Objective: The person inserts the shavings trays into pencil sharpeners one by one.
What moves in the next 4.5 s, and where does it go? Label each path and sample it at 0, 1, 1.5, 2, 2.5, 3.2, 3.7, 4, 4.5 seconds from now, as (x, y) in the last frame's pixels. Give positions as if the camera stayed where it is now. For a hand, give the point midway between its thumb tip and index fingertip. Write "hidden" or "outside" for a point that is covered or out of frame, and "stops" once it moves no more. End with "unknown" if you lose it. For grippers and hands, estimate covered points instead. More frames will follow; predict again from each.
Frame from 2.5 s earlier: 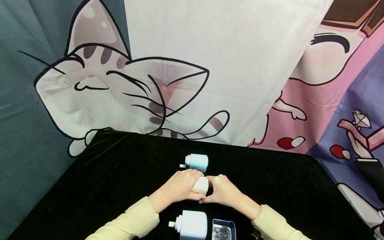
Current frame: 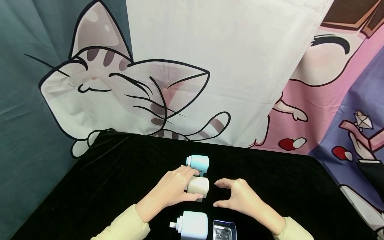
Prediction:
left hand: (200, 186) (200, 204) (201, 218) (202, 224) (201, 228) stops
right hand: (214, 196) (219, 210) (223, 220) (225, 227) (225, 232) (226, 236) stops

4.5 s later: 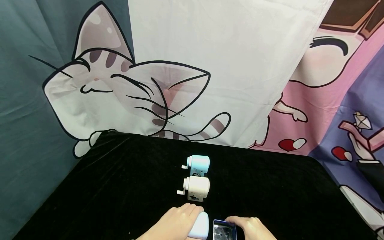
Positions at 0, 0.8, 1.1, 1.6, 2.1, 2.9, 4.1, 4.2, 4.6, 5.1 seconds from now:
clear blue shavings tray: (224, 231) (221, 230) (220, 229) (218, 229) (217, 228) (216, 229) stops

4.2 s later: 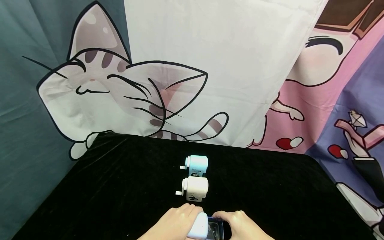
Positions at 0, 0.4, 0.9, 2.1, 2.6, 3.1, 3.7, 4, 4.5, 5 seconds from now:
right hand: (212, 233) (210, 234) (206, 234) (209, 233) (208, 234) (206, 233) (202, 234) stops

